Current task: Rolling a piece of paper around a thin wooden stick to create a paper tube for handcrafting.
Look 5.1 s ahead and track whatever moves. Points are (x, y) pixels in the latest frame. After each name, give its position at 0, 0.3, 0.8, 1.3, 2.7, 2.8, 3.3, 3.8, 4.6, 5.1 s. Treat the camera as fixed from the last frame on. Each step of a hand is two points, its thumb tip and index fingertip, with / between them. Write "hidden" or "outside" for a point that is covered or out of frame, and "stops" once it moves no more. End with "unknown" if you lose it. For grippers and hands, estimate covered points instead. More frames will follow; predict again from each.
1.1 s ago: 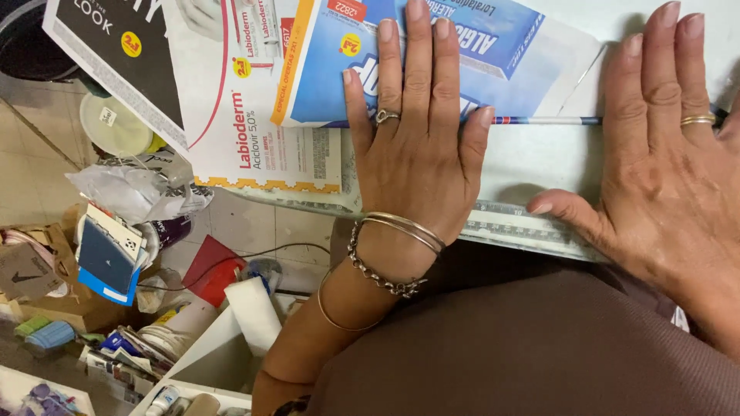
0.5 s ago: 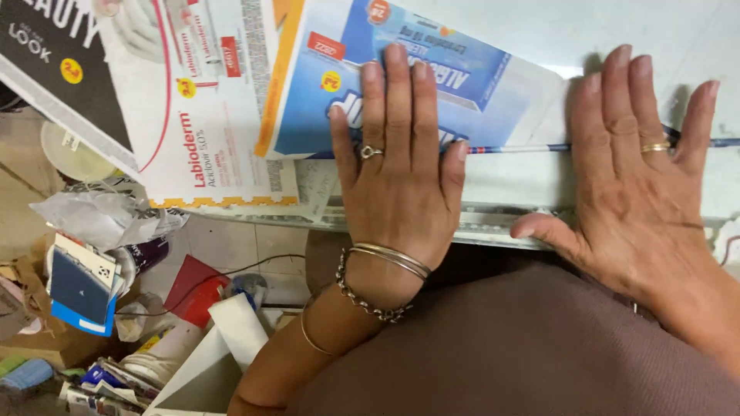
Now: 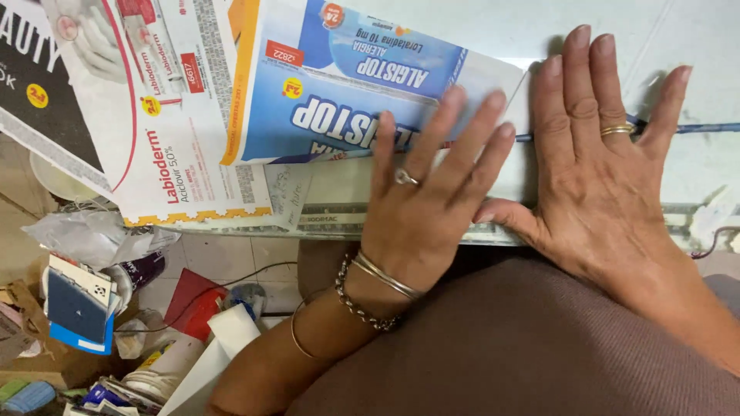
blue printed paper partly rolled around a thin stick: (405, 104) (411, 116) (394, 108) (379, 89) (421, 83) (421, 86) (406, 111) (459, 85) outside outside
left hand: (482, 157)/(505, 116) (474, 175)/(506, 131) (490, 171)/(491, 96) (488, 139)/(491, 49) (467, 99)/(501, 64) (477, 97)/(489, 87) (500, 106)/(486, 117) (560, 177)/(590, 137) (571, 146)/(534, 123) (467, 35)/(418, 35)
right hand: (475, 214)/(548, 61) (486, 242)/(557, 97) (479, 242)/(542, 90) (470, 205)/(543, 35) (553, 97)/(538, 74) (568, 74)/(543, 78) (579, 99)/(563, 97) (616, 129)/(648, 157) (594, 191)/(613, 168) (603, 223)/(607, 173)

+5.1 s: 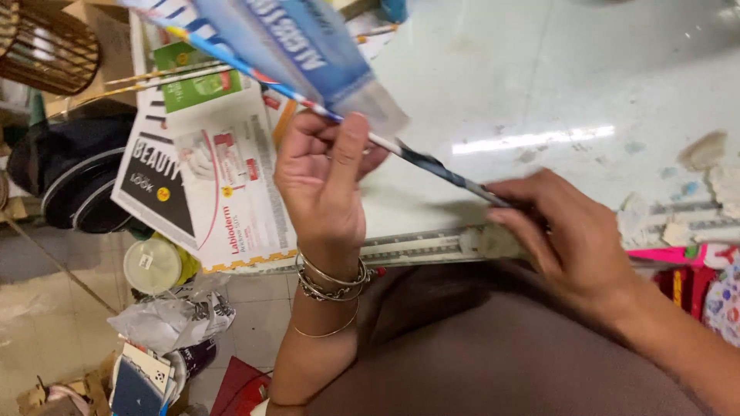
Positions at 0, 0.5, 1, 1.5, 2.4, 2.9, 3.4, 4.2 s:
blue printed paper partly rolled around a thin stick: (312, 83) (286, 86) (243, 101) (260, 103) (271, 109) (296, 119) (303, 124) (308, 133)
left hand: (359, 127)/(344, 130) (296, 113)/(300, 123) (261, 122)/(251, 119) (293, 124)/(282, 124) (306, 131)/(290, 123) (307, 130)/(296, 127) (313, 131)/(299, 128) (279, 126)/(276, 144)
right hand: (496, 218)/(491, 188) (529, 210)/(514, 232) (570, 215)/(569, 205) (597, 184)/(599, 224) (638, 185)/(618, 182) (599, 173)/(616, 223) (607, 202)/(597, 198) (627, 192)/(625, 183)

